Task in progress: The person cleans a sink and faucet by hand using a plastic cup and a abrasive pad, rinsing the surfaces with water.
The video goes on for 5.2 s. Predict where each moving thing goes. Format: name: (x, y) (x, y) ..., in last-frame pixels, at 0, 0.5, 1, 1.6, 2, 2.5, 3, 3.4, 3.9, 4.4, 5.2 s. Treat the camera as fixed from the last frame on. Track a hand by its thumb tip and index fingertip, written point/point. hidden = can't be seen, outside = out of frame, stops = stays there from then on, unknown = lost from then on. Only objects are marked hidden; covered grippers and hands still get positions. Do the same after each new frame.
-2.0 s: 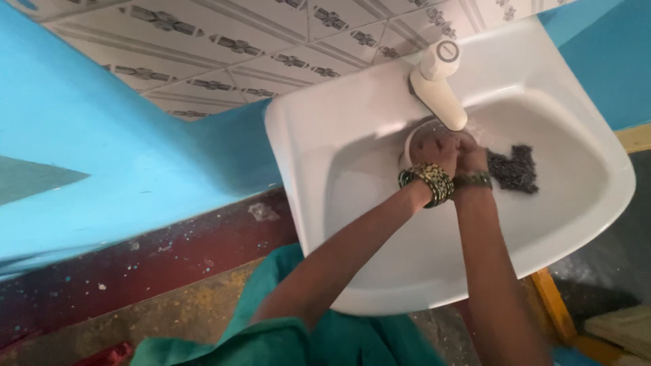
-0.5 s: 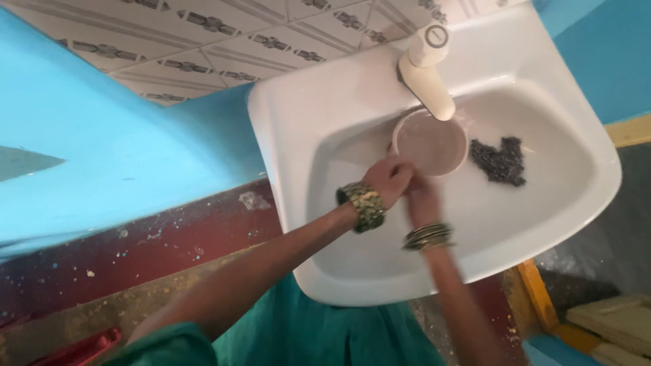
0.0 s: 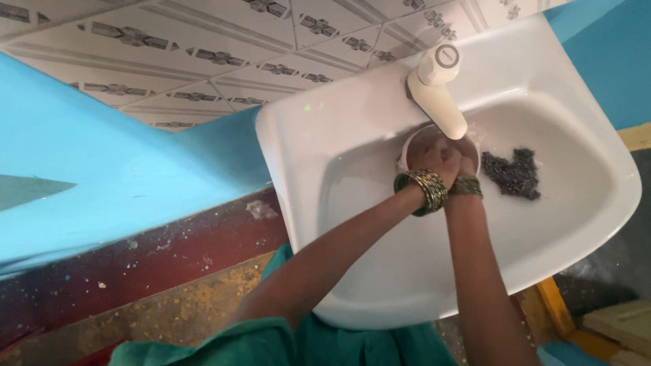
left hand: (454, 149)/(443, 145) (412, 245)/(397, 243) (388, 241)/(379, 234) (445, 149)/(450, 142) (441, 137)/(438, 136) (349, 109)/(359, 98) (381, 176)/(378, 174) (395, 130)/(403, 111) (455, 65)/(435, 26) (485, 55)/(473, 54) (476, 47)/(459, 44)
right hand: (450, 141)/(439, 141) (412, 249)/(405, 246) (346, 285)/(346, 271) (439, 145)/(430, 141) (448, 140)/(440, 136) (361, 98)/(349, 108) (430, 129)/(421, 136) (448, 126)/(451, 130) (496, 51)/(477, 45) (502, 120)/(506, 119) (538, 107)/(526, 102)

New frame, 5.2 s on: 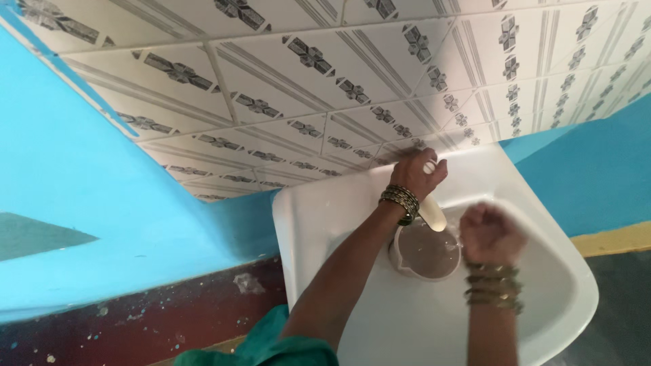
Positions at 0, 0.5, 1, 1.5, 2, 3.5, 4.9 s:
dark steel wool scrubbing pad: (486, 259) (486, 259) (486, 259) (486, 259) (486, 259) (518, 276) hidden
left hand: (446, 167)/(434, 164) (441, 185)/(437, 169) (442, 185)/(430, 160) (435, 188)/(425, 157) (437, 190)/(424, 164) (439, 233)/(443, 245) (484, 236)/(499, 260)
right hand: (499, 213)/(489, 209) (480, 185)/(473, 180) (445, 241)/(447, 233) (455, 157)/(468, 169) (492, 255)/(489, 241) (470, 237)/(461, 258) (460, 254)/(453, 251)

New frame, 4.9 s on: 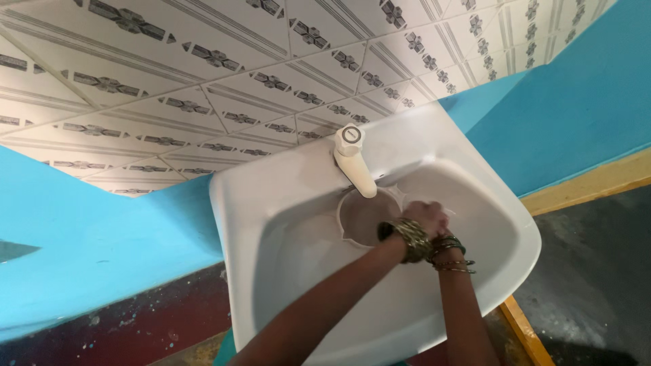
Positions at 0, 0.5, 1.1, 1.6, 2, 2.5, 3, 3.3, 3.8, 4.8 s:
dark steel wool scrubbing pad: hidden hidden (442, 199) (422, 164) (376, 150) (390, 114) (369, 143) (366, 141) (357, 105) (372, 115)
left hand: (428, 200)/(443, 223) (444, 203)/(440, 207) (436, 197)/(432, 198) (408, 159)/(408, 156) (368, 136)/(367, 130) (365, 134)/(360, 123) (363, 144)/(343, 119) (358, 160)/(344, 128) (343, 131)/(343, 101) (338, 129)/(341, 126)
right hand: (416, 222)/(410, 220) (420, 216)/(421, 205) (426, 199)/(427, 202) (411, 170)/(433, 155) (379, 151)/(373, 133) (388, 134)/(382, 121) (368, 152)/(363, 131) (368, 160)/(371, 129) (382, 120)/(371, 102) (375, 129)/(371, 112)

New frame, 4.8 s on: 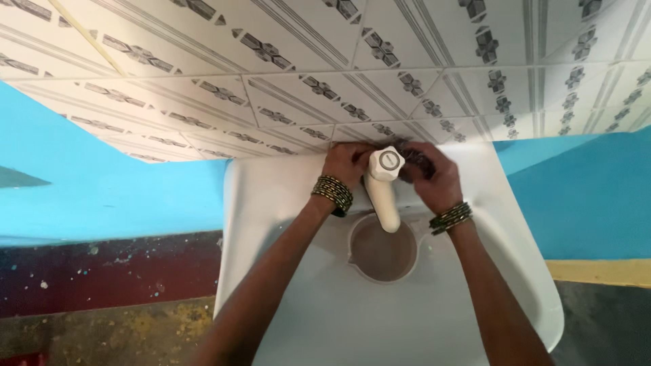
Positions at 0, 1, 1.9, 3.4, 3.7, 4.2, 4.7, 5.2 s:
dark steel wool scrubbing pad: (412, 160) (399, 151) (392, 147) (374, 149) (401, 170) (371, 152) (405, 164) (373, 151)
left hand: (370, 153)/(373, 150) (366, 148)/(362, 153) (348, 169)/(360, 147) (350, 177)/(356, 161) (355, 174)/(363, 156) (347, 184)/(354, 172) (355, 171)/(362, 159) (353, 176)/(358, 161)
right hand: (409, 166)/(410, 147) (395, 169)/(386, 147) (399, 163)/(398, 142) (395, 160)/(391, 143) (415, 176)/(402, 157) (394, 157)/(390, 140) (413, 169)/(401, 152) (396, 164)/(395, 150)

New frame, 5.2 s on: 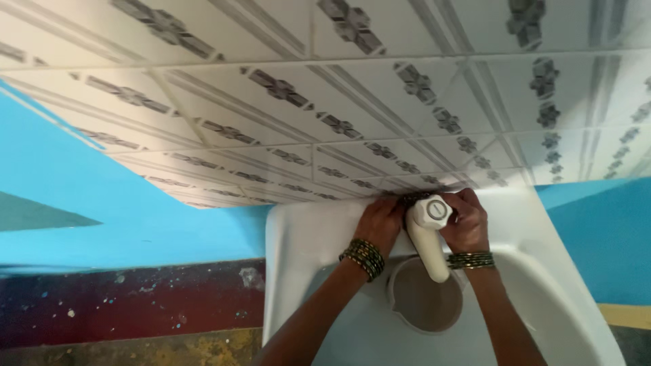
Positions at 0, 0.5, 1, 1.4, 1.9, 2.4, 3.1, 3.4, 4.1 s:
dark steel wool scrubbing pad: (415, 196) (415, 201) (452, 223) (409, 200) (450, 224) (455, 226) (412, 198) (448, 224) (449, 232)
left hand: (393, 220)/(399, 205) (384, 232)/(393, 218) (394, 215)/(404, 201) (385, 230)/(390, 219) (392, 225)/(399, 211) (399, 216)/(405, 208) (389, 222)/(395, 209) (396, 208)/(402, 198) (395, 210)/(404, 198)
right hand: (440, 210)/(439, 197) (442, 204)/(439, 190) (464, 223)/(454, 209) (433, 208)/(432, 194) (452, 220)/(444, 205) (455, 227)/(449, 213) (450, 216)/(442, 202) (451, 224)/(446, 210) (449, 234)/(447, 219)

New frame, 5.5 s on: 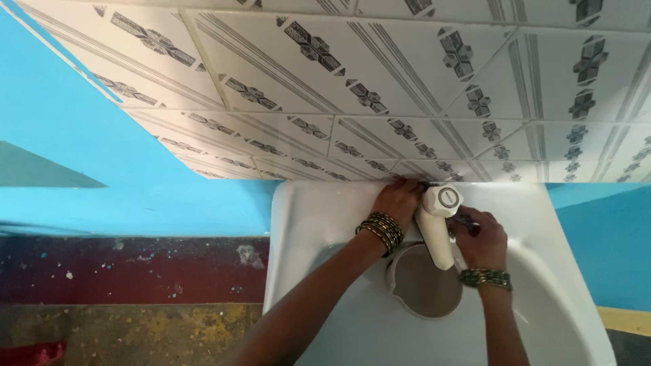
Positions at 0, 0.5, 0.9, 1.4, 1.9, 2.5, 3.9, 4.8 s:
dark steel wool scrubbing pad: (462, 220) (416, 187) (455, 214) (460, 224) (416, 188) (418, 194) (467, 226) (467, 226)
left hand: (413, 199)/(418, 190) (394, 218)/(400, 206) (404, 201)/(414, 186) (407, 202)/(414, 192) (394, 219)/(400, 208) (394, 227)/(402, 209) (420, 202)/(420, 186) (454, 204)/(444, 180)
right hand: (454, 221)/(461, 208) (448, 201)/(448, 187) (451, 213)/(453, 201) (452, 223)/(454, 209) (446, 205)/(449, 192) (446, 212)/(449, 197) (469, 274)/(462, 267) (451, 287)/(447, 277)

